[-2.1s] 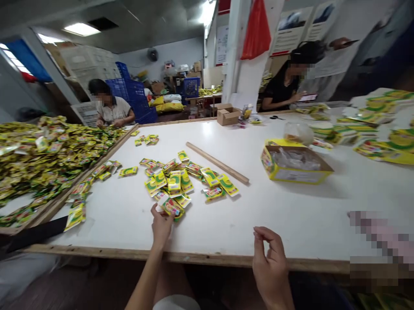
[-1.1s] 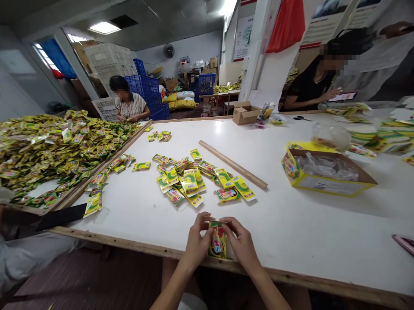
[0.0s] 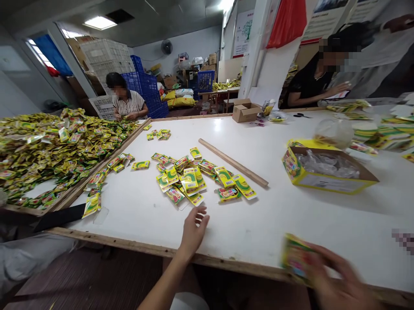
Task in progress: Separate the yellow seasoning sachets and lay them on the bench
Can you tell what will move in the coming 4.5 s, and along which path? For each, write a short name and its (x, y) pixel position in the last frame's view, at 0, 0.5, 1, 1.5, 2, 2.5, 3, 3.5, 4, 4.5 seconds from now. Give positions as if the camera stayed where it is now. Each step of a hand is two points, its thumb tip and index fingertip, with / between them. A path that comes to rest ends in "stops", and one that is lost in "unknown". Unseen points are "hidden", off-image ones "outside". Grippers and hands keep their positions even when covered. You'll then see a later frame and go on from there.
yellow-green sachet: (229, 194) (231, 194) (224, 235) (229, 242) (228, 242) (228, 243) (228, 245) hidden hidden hidden
yellow-green sachet: (190, 179) (190, 179) (190, 179) (190, 179) (190, 179) (190, 179) (190, 179) (190, 179) (206, 198) (227, 241)
left hand: (208, 215)/(208, 211) (223, 203)/(226, 202) (214, 216)/(217, 219) (225, 226)/(224, 222) (223, 228)/(224, 224) (225, 224)/(226, 226) (226, 232)/(227, 230) (205, 197)/(198, 189) (199, 196)/(201, 196) (226, 238)/(223, 221)

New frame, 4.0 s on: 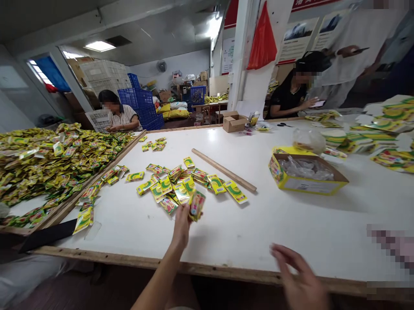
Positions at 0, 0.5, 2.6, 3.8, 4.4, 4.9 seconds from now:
yellow-green sachet: (197, 205) (217, 246) hidden hidden hidden hidden
yellow-green sachet: (182, 193) (182, 193) (176, 191) (206, 248) (206, 247) (282, 258)
left hand: (190, 203)/(192, 204) (216, 244)/(213, 227) (180, 194)/(183, 195) (204, 235)/(203, 228) (205, 231)/(206, 233) (197, 221)/(198, 211)
right hand: (259, 249)/(260, 242) (222, 236)/(223, 231) (268, 267)/(265, 257) (213, 233)/(211, 228) (211, 232)/(211, 232) (265, 248)/(265, 240)

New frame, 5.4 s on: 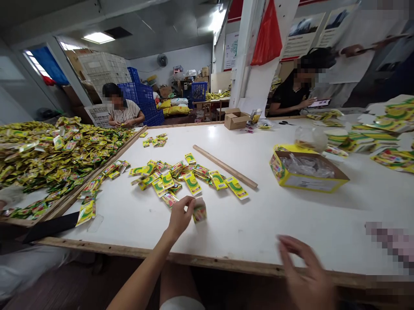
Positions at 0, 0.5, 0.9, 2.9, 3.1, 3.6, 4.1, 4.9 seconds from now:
yellow-green sachet: (199, 209) (215, 238) (218, 239) hidden hidden hidden hidden hidden
yellow-green sachet: (170, 200) (170, 200) (170, 200) (179, 202) (211, 230) (214, 240) stops
left hand: (195, 202)/(198, 205) (215, 231)/(205, 217) (214, 227)/(214, 226) (185, 201)/(184, 205) (204, 216)/(201, 221) (211, 232)/(211, 229) (212, 229)/(213, 227) (211, 225)/(213, 226)

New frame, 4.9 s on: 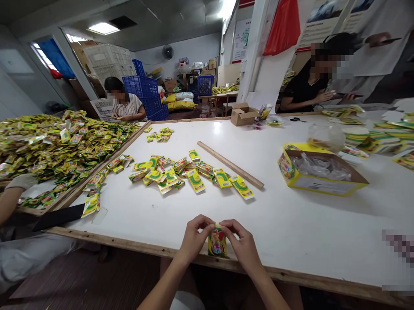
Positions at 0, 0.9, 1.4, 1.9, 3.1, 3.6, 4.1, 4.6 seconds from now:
yellow-green sachet: (171, 177) (172, 179) (213, 238) (215, 242) (236, 240) hidden hidden hidden
smartphone in pink case: (400, 245) (400, 245) (400, 245) (400, 245) (400, 245) (400, 245) outside (391, 231)
left hand: (214, 224)/(216, 225) (178, 190)/(180, 182) (211, 231)/(207, 222) (212, 227)/(213, 225) (210, 229)/(209, 218) (213, 231)/(214, 229) stops

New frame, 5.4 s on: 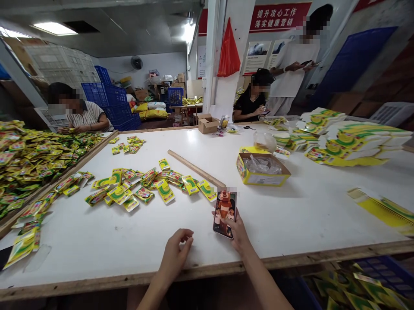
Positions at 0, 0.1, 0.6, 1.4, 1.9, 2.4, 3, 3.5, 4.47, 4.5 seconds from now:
left hand: (192, 236)/(194, 234) (200, 230)/(202, 227) (225, 204)/(220, 189) (223, 210)/(221, 198) (228, 220)/(225, 204) (223, 230)/(222, 218) (228, 240)/(224, 219) (230, 245)/(222, 218) (232, 253)/(231, 233) (233, 253)/(232, 234)
right hand: (221, 214)/(224, 203) (222, 211)/(224, 204) (220, 212)/(225, 201) (226, 209)/(227, 201) (232, 211)/(227, 201) (237, 211)/(228, 203) (244, 211)/(229, 201) stops

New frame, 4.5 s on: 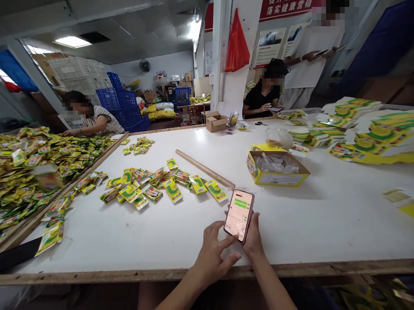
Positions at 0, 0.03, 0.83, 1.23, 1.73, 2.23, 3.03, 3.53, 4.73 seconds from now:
left hand: (242, 257)/(241, 236) (242, 257)/(241, 237) (239, 252)/(234, 231) (237, 236)/(233, 217) (240, 217)/(235, 200) (237, 215)/(230, 196) (233, 238)/(224, 216) (233, 240)/(225, 217) (235, 243)/(228, 220)

